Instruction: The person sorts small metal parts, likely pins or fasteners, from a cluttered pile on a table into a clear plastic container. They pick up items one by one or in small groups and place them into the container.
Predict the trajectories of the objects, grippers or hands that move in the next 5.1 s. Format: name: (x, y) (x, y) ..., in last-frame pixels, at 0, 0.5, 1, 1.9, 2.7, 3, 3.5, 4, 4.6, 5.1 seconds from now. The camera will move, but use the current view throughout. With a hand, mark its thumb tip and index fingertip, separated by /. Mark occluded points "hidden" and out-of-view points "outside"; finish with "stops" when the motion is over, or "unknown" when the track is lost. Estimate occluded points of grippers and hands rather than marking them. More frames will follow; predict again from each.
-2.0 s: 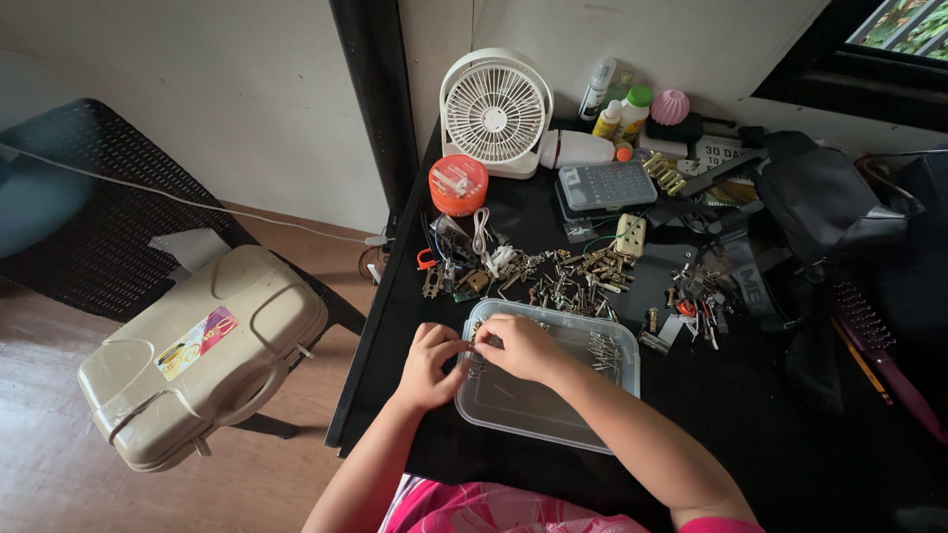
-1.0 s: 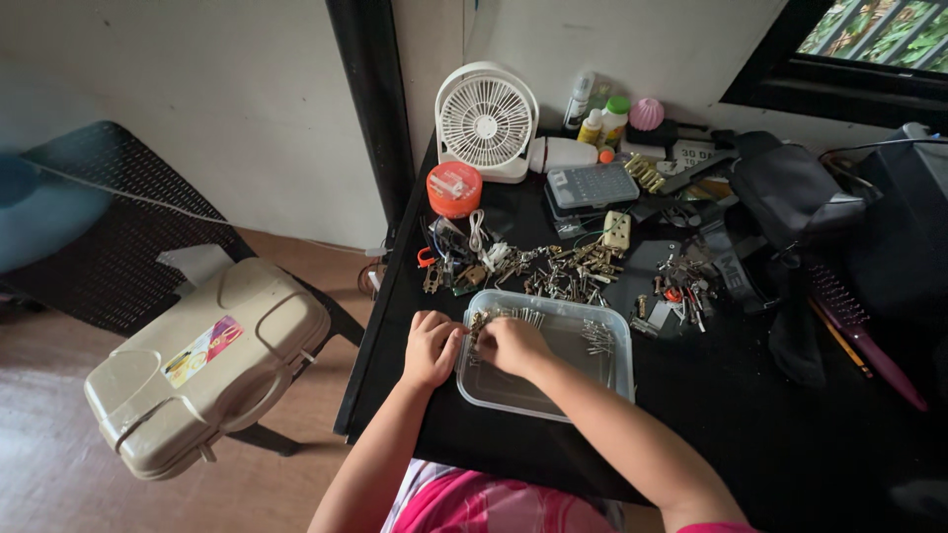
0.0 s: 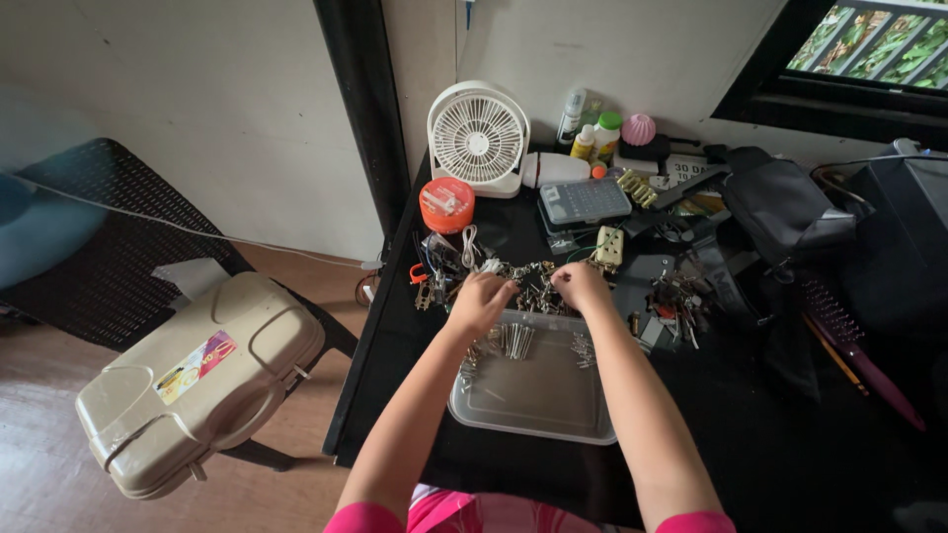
small metal screw: hidden hidden hidden (530, 279) (506, 290) (507, 286) (473, 351) (463, 371) hidden hidden
left hand: (509, 285)/(510, 290) (487, 278)/(501, 290) (503, 293)/(505, 301) (502, 309)/(502, 302) (504, 300)/(501, 293) (495, 298)/(498, 282) (487, 283)/(489, 271) (490, 286)/(491, 273) (493, 289)/(492, 278) (499, 291)/(497, 282)
right hand: (549, 279)/(551, 278) (544, 287)/(543, 275) (546, 294)/(545, 289) (533, 281)/(536, 276) (514, 299)/(511, 289) (514, 292)/(515, 286) (480, 360)/(482, 356) (467, 383)/(471, 378) (467, 372)/(478, 367) (524, 294)/(527, 290)

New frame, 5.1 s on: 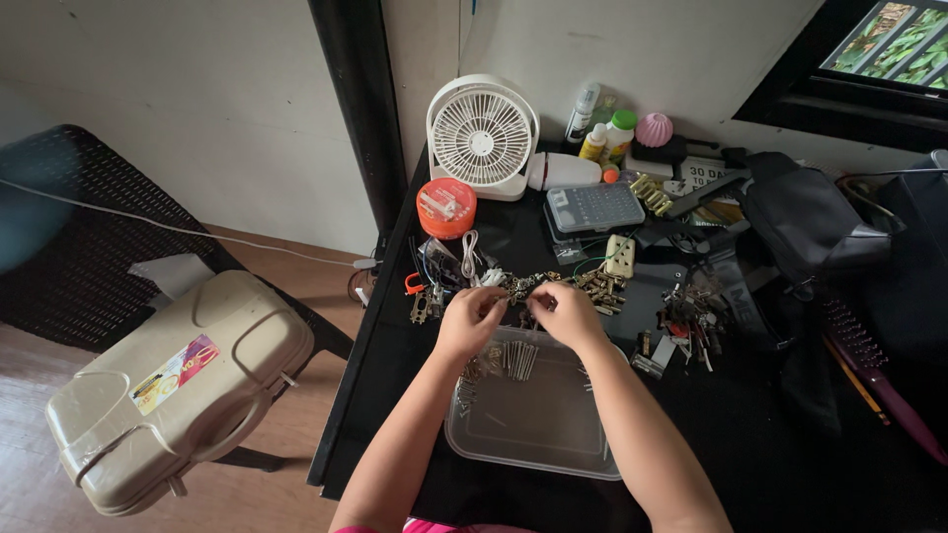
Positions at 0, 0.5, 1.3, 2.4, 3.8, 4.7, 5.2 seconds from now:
left hand: (504, 303)/(502, 291) (512, 323)/(510, 296) (512, 321)/(509, 302) (515, 320)/(512, 303) (507, 312)/(505, 303) (505, 308)/(501, 296) (498, 301)/(496, 293)
right hand: (530, 304)/(532, 299) (540, 306)/(544, 301) (544, 301)/(546, 302) (537, 323)/(544, 314) (520, 314)/(521, 302) (510, 307)/(512, 271) (509, 308)/(509, 286)

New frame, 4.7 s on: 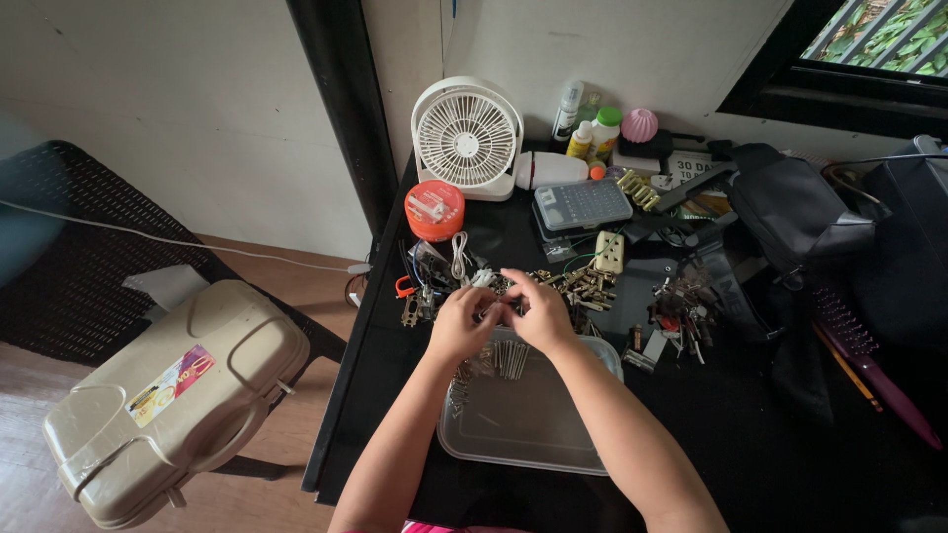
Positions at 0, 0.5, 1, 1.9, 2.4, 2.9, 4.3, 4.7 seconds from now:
small metal screw: (501, 299) (493, 291) (497, 301) (463, 386) hidden hidden hidden hidden
left hand: (497, 307)/(493, 295) (490, 300)/(488, 293) (471, 284)/(465, 263) (476, 289)/(467, 265) (481, 292)/(480, 272) (485, 294)/(484, 274) (497, 304)/(493, 289) (496, 306)/(494, 286)
right hand: (502, 306)/(503, 270) (501, 307)/(500, 285) (502, 303)/(506, 297) (462, 396)/(466, 388) (524, 298)/(522, 295) (527, 311)/(524, 300) (522, 293)/(525, 293) (509, 299)/(510, 291)

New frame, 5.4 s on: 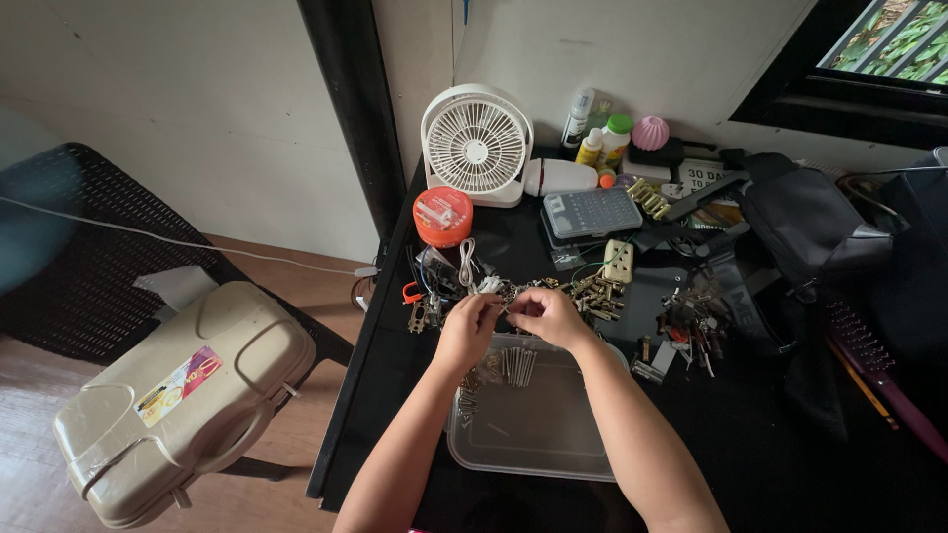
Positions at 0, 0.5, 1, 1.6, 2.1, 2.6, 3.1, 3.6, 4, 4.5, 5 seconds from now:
small metal screw: (505, 306) (506, 307) (502, 303) (502, 303) (510, 317) (471, 387) hidden hidden hidden hidden hidden
small metal screw: hidden hidden hidden hidden hidden hidden hidden hidden hidden (552, 295) (508, 303)
left hand: (496, 310)/(497, 298) (498, 309)/(496, 299) (500, 313)/(497, 297) (495, 307)/(494, 298) (477, 295)/(484, 285) (476, 295)/(490, 292) (479, 297)/(492, 294) (481, 299)/(493, 296) (499, 309)/(497, 303) stops
right hand: (510, 320)/(511, 312) (513, 311)/(513, 309) (507, 306)/(510, 301) (511, 307)/(511, 300) (510, 322)/(512, 318) (481, 399)/(480, 393) (472, 405)/(479, 401) (523, 318)/(519, 311) (560, 296)/(561, 295) (556, 295)/(559, 296) (516, 307)/(512, 299)

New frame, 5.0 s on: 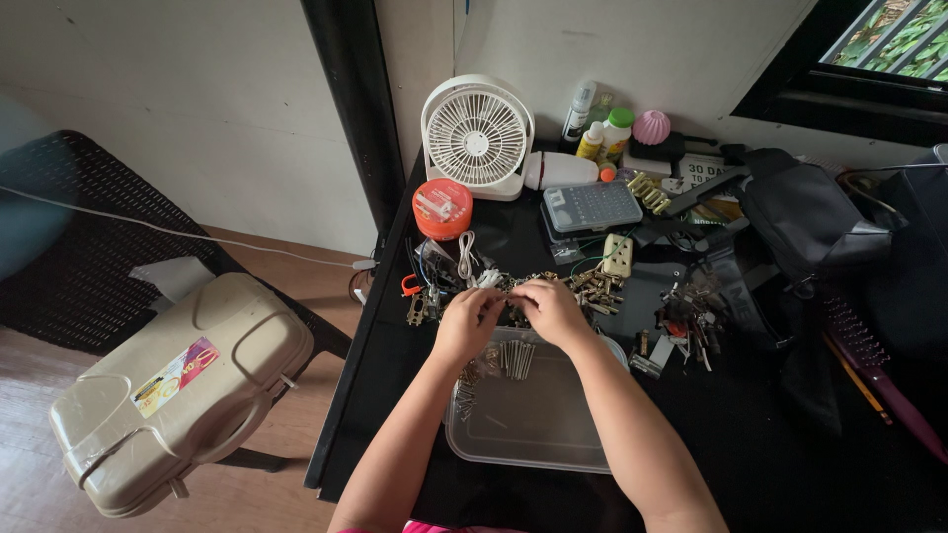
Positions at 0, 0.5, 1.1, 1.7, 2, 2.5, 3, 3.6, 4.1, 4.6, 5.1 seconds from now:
small metal screw: (508, 296) (503, 295) (502, 300) (499, 304) (496, 309) (466, 379) hidden hidden hidden hidden hidden
small metal screw: hidden hidden hidden hidden hidden hidden hidden hidden hidden (536, 291) (505, 301)
left hand: (500, 305)/(498, 291) (498, 306)/(496, 296) (496, 304)/(496, 297) (494, 302)/(495, 299) (486, 295)/(489, 283) (475, 289)/(482, 275) (476, 291)/(481, 276) (482, 293)/(488, 284) (483, 294)/(490, 286) (495, 303)/(493, 291) (508, 315)/(498, 298)
right hand: (516, 300)/(513, 292) (510, 298)/(507, 291) (505, 304)/(507, 294) (504, 309)/(508, 301) (502, 314)/(503, 310) (473, 392)/(470, 388) (465, 395)/(466, 390) (534, 304)/(536, 298) (554, 307)/(554, 306) (537, 295)/(541, 292) (509, 303)/(509, 301)

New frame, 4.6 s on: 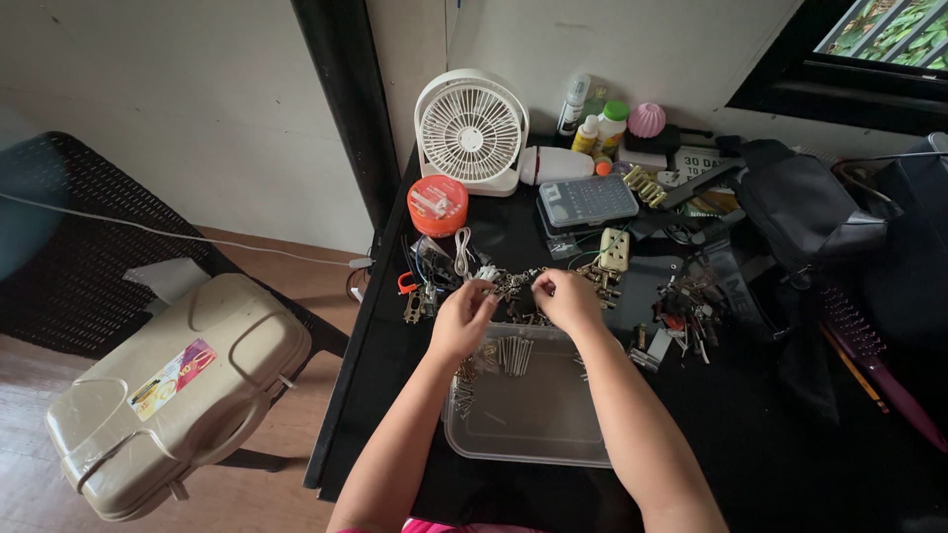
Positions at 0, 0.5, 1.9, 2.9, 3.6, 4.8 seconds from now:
small metal screw: (533, 287) (503, 298) (503, 298) (468, 382) (467, 380) hidden
left hand: (493, 299)/(490, 288) (506, 311)/(495, 295) (493, 302)/(492, 292) (483, 291)/(470, 264) (485, 293)/(474, 268) (497, 304)/(495, 295)
right hand: (535, 291)/(538, 288) (506, 299)/(506, 297) (507, 302)/(507, 300) (472, 394)/(473, 387) (474, 388)/(475, 385) (548, 300)/(549, 298)

